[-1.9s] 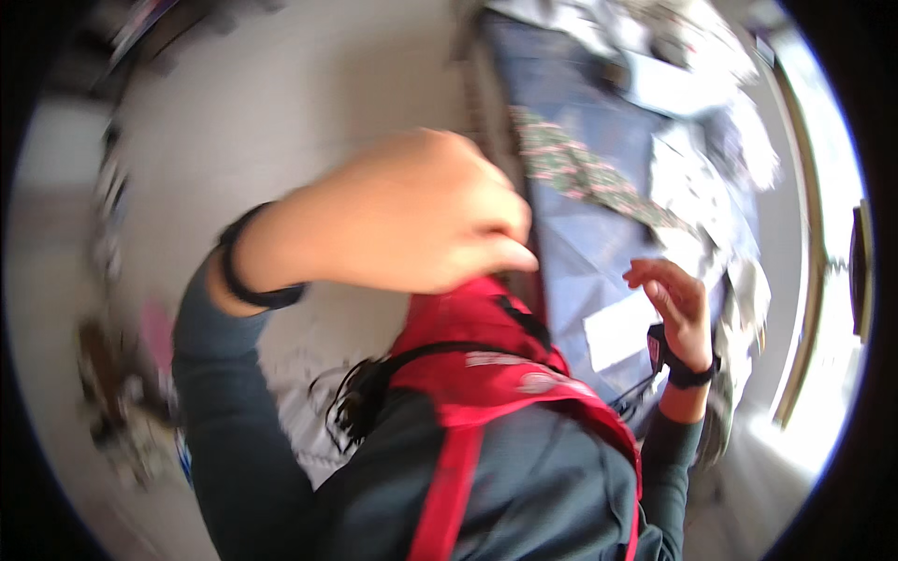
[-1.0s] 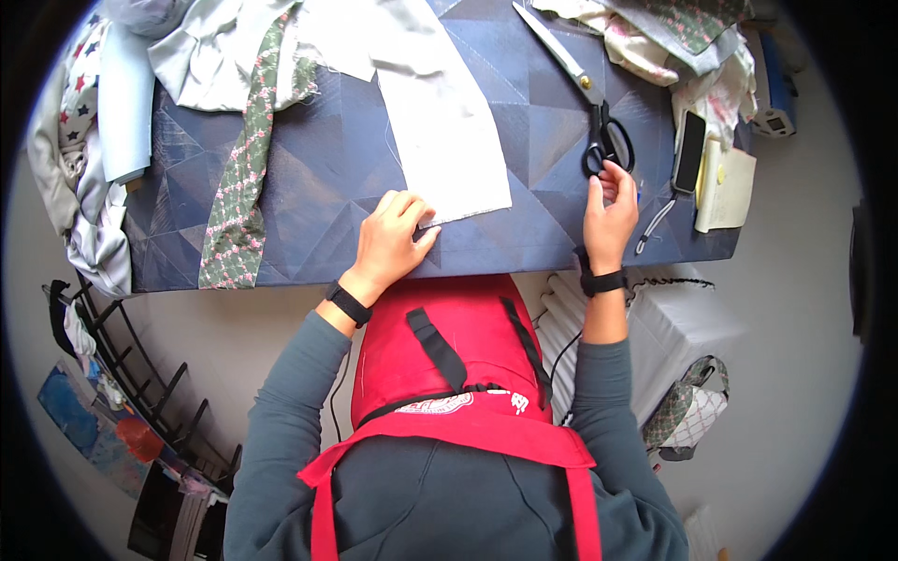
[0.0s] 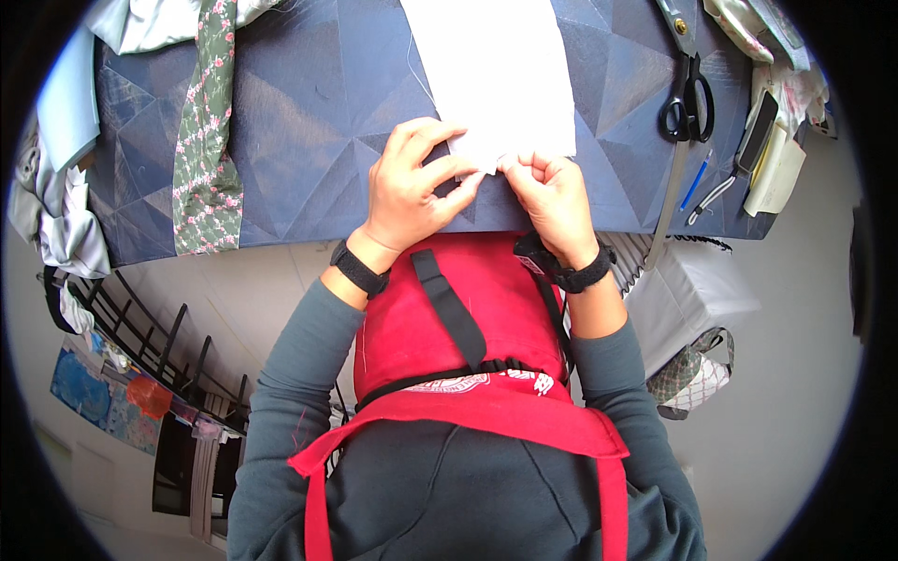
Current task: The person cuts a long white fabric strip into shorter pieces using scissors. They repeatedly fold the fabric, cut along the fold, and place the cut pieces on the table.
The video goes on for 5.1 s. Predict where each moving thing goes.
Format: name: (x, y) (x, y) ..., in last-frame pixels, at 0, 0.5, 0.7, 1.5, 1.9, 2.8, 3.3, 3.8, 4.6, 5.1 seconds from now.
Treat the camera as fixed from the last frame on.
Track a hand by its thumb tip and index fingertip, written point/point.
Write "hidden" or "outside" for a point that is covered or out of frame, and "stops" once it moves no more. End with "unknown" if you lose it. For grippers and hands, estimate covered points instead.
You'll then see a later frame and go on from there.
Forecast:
large black-handled tailor's scissors: (682, 35) (682, 35) (682, 35) (682, 35) (682, 35) (682, 35) (682, 35) (682, 35) (679, 208) (588, 280)
long white fabric strip with green floral reverse: (491, 73) (496, 43) (500, 42) (492, 36) (490, 27) outside outside outside (480, 49) (509, 95)
left hand: (464, 170)/(477, 156) (458, 124)/(497, 91) (461, 120)/(501, 90) (491, 160)/(494, 138) (494, 151)/(499, 134) outside (190, 6)/outside outside (527, 193)/(521, 191) (527, 194)/(529, 194)
right hand: (502, 163)/(497, 169) (510, 165)/(507, 158) (518, 216)/(519, 214) (516, 161)/(523, 157) (521, 150)/(525, 150) (578, 237)/(575, 228) (536, 189)/(530, 165) (550, 188)/(551, 164) (655, 243)/(662, 237) (591, 326)/(591, 309)

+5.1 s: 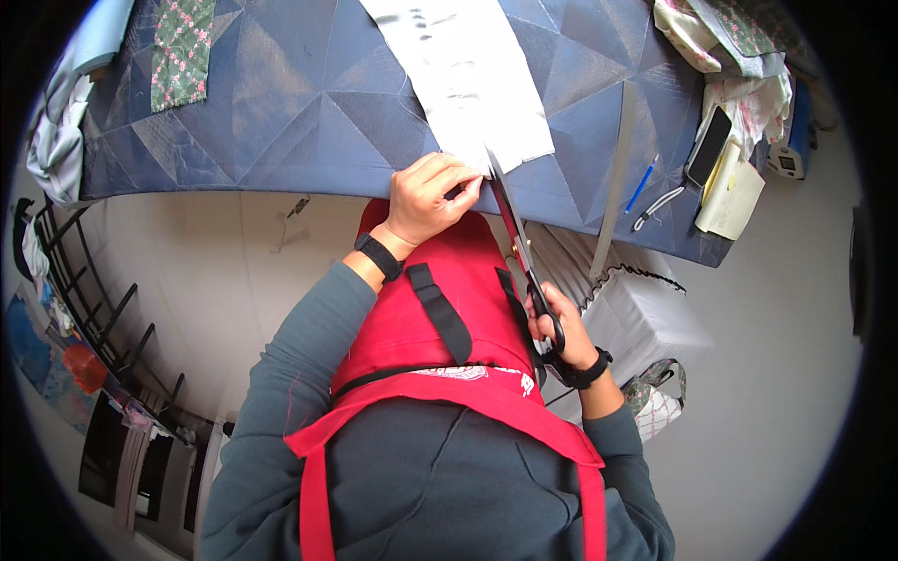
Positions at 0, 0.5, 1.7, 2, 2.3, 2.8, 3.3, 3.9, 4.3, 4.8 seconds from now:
large black-handled tailor's scissors: (522, 250) (515, 240) (493, 180) (481, 154) (478, 146) (466, 116) (460, 84) (446, 54) (534, 37) (589, 110)
long white fabric strip with green floral reverse: (460, 70) (469, 86) (480, 76) (480, 72) (476, 67) (475, 49) (468, 25) (464, 13) outside (424, 12)
left hand: (471, 176)/(472, 173) (475, 179)/(477, 177) (478, 188)/(478, 184) (478, 190)/(477, 187) (478, 193)/(478, 188) (481, 198)/(479, 194) (482, 203)/(477, 200) (482, 205)/(479, 201) (427, 87)/(415, 73) (453, 160)/(447, 163)
right hand: (528, 322)/(529, 309) (519, 307)/(531, 303) (504, 256)/(520, 261) (498, 230)/(512, 236) (496, 224)/(509, 233) (493, 193)/(502, 206) (492, 165)/(504, 180) (482, 137)/(493, 148) (527, 119)/(549, 109) (544, 178)/(571, 172)

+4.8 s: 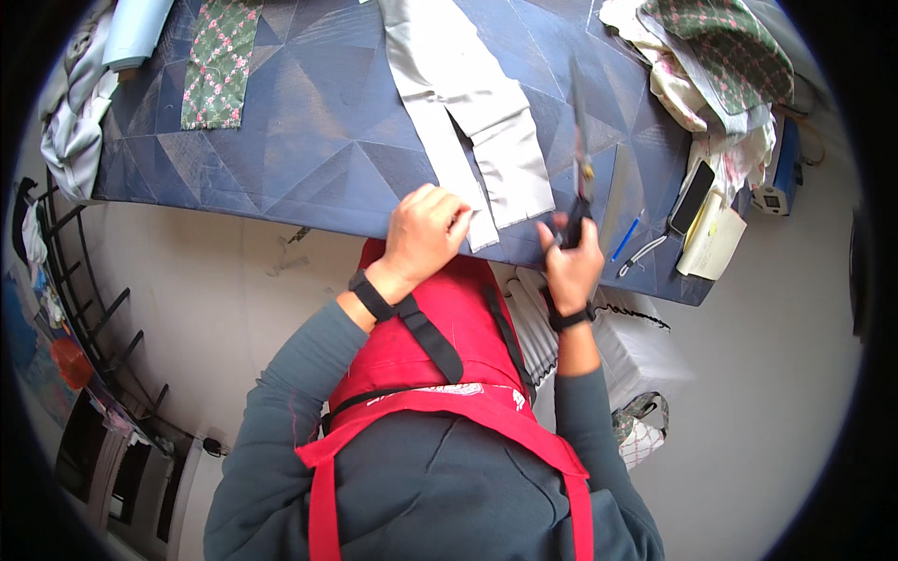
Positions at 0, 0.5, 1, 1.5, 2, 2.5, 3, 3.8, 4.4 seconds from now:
large black-handled tailor's scissors: (585, 171) (602, 207) (599, 221) (606, 150) stops
long white fabric strip with green floral reverse: (449, 73) (443, 83) (449, 101) (449, 106) (447, 105) (451, 107) (453, 111) (453, 112) (447, 93)
left hand: (464, 212)/(459, 215) (479, 250)/(478, 246) (468, 265)/(478, 255) (477, 180)/(476, 181) (454, 183)/(455, 187) (446, 190)/(448, 194) (446, 194)/(446, 204) (441, 188)/(438, 190) (365, 105)/(366, 96)
right hand: (541, 229)/(565, 224) (566, 259)/(589, 258) (583, 276)/(597, 269) (585, 210)/(611, 197) (497, 213)/(505, 175) (502, 210)/(504, 174) (503, 213)/(504, 177) (500, 205)/(503, 178) (460, 217)/(468, 218)

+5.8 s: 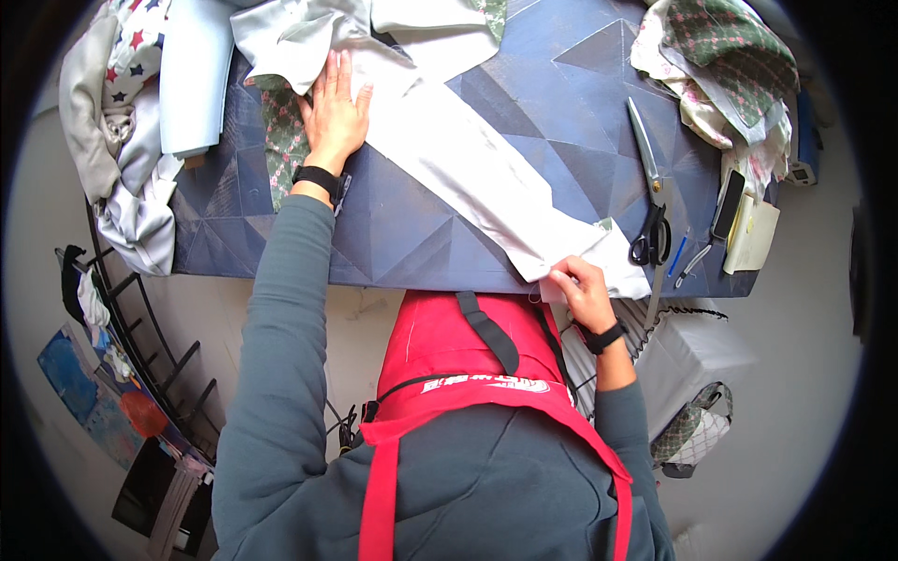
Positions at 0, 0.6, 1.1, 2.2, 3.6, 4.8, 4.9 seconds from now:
large black-handled tailor's scissors: (655, 185) (655, 185) (653, 186) (574, 317) (556, 303) (520, 263) (518, 260)
long white fabric strip with green floral reverse: (449, 147) (464, 159) (478, 180) (505, 201) (517, 200) (505, 175) (504, 174)
left hand: (370, 85)/(344, 50) (407, 151)/(396, 143) (548, 310)/(541, 313) (552, 292)/(548, 290) (551, 297)/(548, 293) (553, 307)/(546, 306) (552, 307)/(546, 306)
right hand: (554, 276)/(556, 278) (600, 265)/(604, 252) (648, 238)/(662, 222) (598, 359)/(599, 350) (576, 341)/(585, 338) (547, 301)/(557, 304) (544, 298)/(556, 302)

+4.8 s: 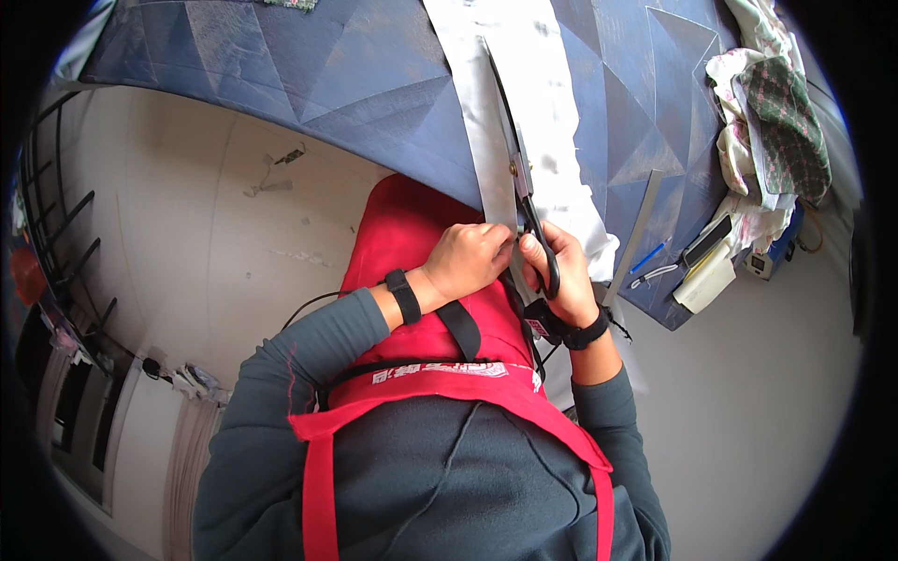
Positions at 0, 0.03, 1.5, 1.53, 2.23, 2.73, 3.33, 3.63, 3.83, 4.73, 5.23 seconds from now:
large black-handled tailor's scissors: (519, 170) (518, 165) (495, 68) (493, 63) (470, 9) outside (556, 25) (642, 213) (645, 248) (633, 158) (633, 158)
long white fabric strip with green floral reverse: (522, 77) (521, 76) (510, 13) (510, 11) outside outside outside (489, 6) (473, 28) (492, 56) (484, 52)
left hand: (507, 248)/(501, 244) (507, 248)/(501, 244) (502, 257)/(499, 252) (502, 257)/(499, 252) (499, 263)/(496, 256) (495, 262)/(492, 255) (445, 52)/(444, 36) (510, 235)/(507, 229) (535, 296)/(530, 283) (518, 189)/(514, 183) (521, 188)/(515, 179)
right hand: (518, 236)/(522, 246) (517, 231)/(522, 242) (500, 135)/(509, 163) (498, 130)/(507, 157) (475, 66)/(484, 101) (467, 45)/(481, 77) (560, 105)/(573, 101) (622, 269)/(634, 265) (616, 287)/(631, 290) (536, 179)/(549, 179) (550, 205)/(557, 204)

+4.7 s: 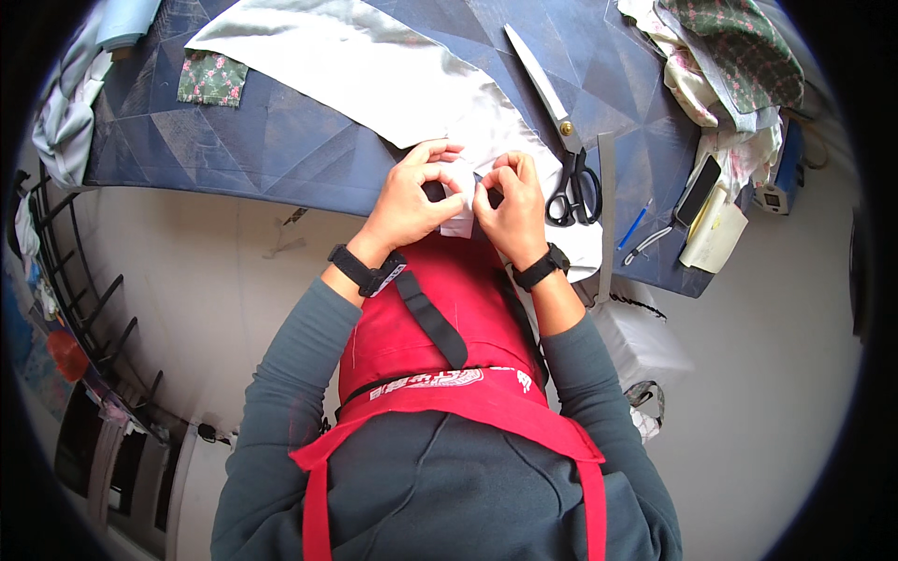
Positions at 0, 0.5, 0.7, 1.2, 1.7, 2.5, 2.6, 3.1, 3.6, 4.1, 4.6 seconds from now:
large black-handled tailor's scissors: (565, 130) (565, 130) (565, 130) (565, 130) (565, 130) (565, 130) (565, 130) (567, 131) (574, 153) (530, 286) (499, 272)
long white fabric strip with green floral reverse: (407, 84) (396, 84) (377, 70) (318, 51) (319, 62) (343, 91) (344, 88) (346, 99) (383, 103) (427, 133) (429, 141)
left hand: (460, 198)/(456, 194) (461, 197)/(455, 190) (290, 98)/(260, 93) (164, 29)/(167, 18) (210, 39)/(193, 17) (194, 39)/(180, 23) (189, 36)/(180, 30) (290, 111)/(285, 105) (459, 205)/(455, 217) (464, 210)/(473, 218) (470, 220)/(474, 239)
right hand: (482, 184)/(492, 180) (495, 204)/(502, 202) (504, 186)/(508, 190) (506, 183)/(508, 186) (520, 201)/(521, 203) (670, 383)/(668, 386) (678, 377)/(677, 381) (580, 211)/(595, 188) (581, 213)/(592, 205) (581, 329)/(584, 310) (544, 318)/(553, 295)

